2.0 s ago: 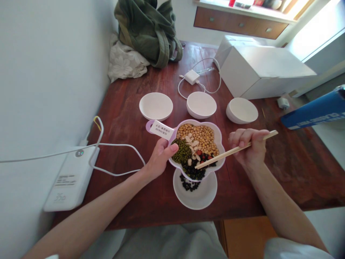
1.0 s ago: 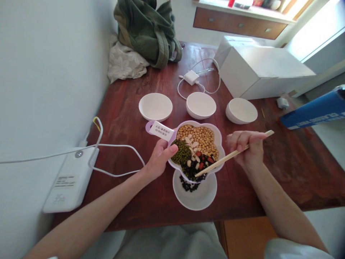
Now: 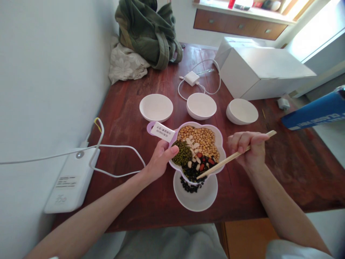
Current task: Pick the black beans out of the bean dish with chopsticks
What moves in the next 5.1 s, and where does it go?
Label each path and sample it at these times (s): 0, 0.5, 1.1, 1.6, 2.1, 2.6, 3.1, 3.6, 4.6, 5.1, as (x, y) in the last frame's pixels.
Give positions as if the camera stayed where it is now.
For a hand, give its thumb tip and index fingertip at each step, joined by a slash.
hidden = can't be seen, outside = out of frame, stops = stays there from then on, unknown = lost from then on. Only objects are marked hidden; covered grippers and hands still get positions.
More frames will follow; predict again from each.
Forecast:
wooden chopsticks: (236, 155) (236, 152) (235, 155) (234, 155) (240, 151) (257, 151) (286, 157) (293, 170) (246, 155) (239, 153)
right hand: (265, 135)/(240, 156) (265, 132)/(241, 152) (265, 137)/(238, 156) (262, 136)/(238, 156) (269, 129)/(247, 152) (307, 130)/(266, 152) (307, 152)/(274, 163) (289, 153)/(274, 172) (273, 144)/(245, 160) (265, 136)/(241, 156)

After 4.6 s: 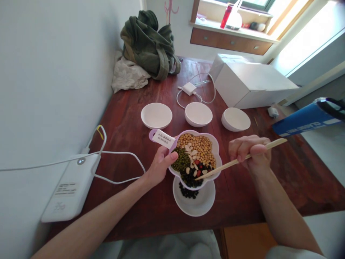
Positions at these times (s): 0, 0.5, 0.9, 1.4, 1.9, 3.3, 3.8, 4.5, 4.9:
wooden chopsticks: (239, 160) (234, 158) (230, 160) (232, 157) (235, 163) (232, 160) (229, 161) (239, 163) (231, 161)
right hand: (261, 149)/(240, 164) (255, 142)/(235, 161) (248, 143)/(233, 162) (255, 138)/(237, 157) (266, 159)/(236, 169) (258, 146)/(235, 163) (252, 144)/(233, 163) (266, 155)/(241, 168) (256, 146)/(235, 165)

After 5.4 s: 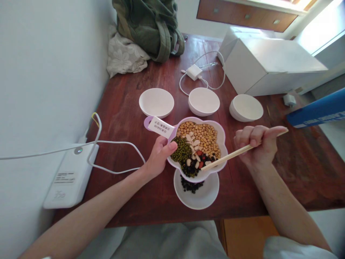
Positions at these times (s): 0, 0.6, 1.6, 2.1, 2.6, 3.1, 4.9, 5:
purple flower-shaped bean dish: (197, 148) (196, 146) (177, 129) (178, 150) (187, 119) (188, 126) (181, 128) (181, 127)
wooden chopsticks: (243, 150) (242, 146) (251, 147) (239, 150) (237, 152) (252, 167) hidden (255, 141)
empty white bowl: (246, 108) (246, 108) (246, 108) (246, 108) (246, 108) (246, 108) (245, 111) (234, 122)
left hand: (175, 142)/(185, 134) (172, 139)/(183, 134) (150, 123)/(162, 123) (154, 122)/(169, 124) (150, 123)/(170, 125) (166, 128)/(166, 134) (154, 122)/(164, 119) (154, 122)/(162, 118)
right hand: (285, 125)/(253, 149) (281, 120)/(252, 145) (296, 110)/(267, 137) (202, 135)/(201, 137) (207, 114)/(206, 125) (213, 158)/(215, 155) (243, 122)/(241, 123) (239, 135)/(235, 135)

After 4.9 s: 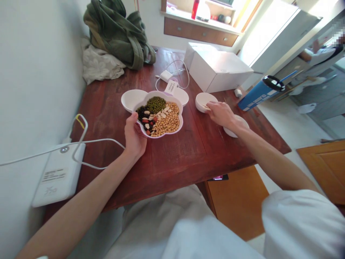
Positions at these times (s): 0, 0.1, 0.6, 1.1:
wooden chopsticks: hidden (216, 122) (210, 155) hidden
empty white bowl: (206, 102) (199, 110) (182, 137) (181, 136)
right hand: (207, 110)/(207, 112) (206, 120)/(203, 121) (195, 154)/(186, 147) unknown

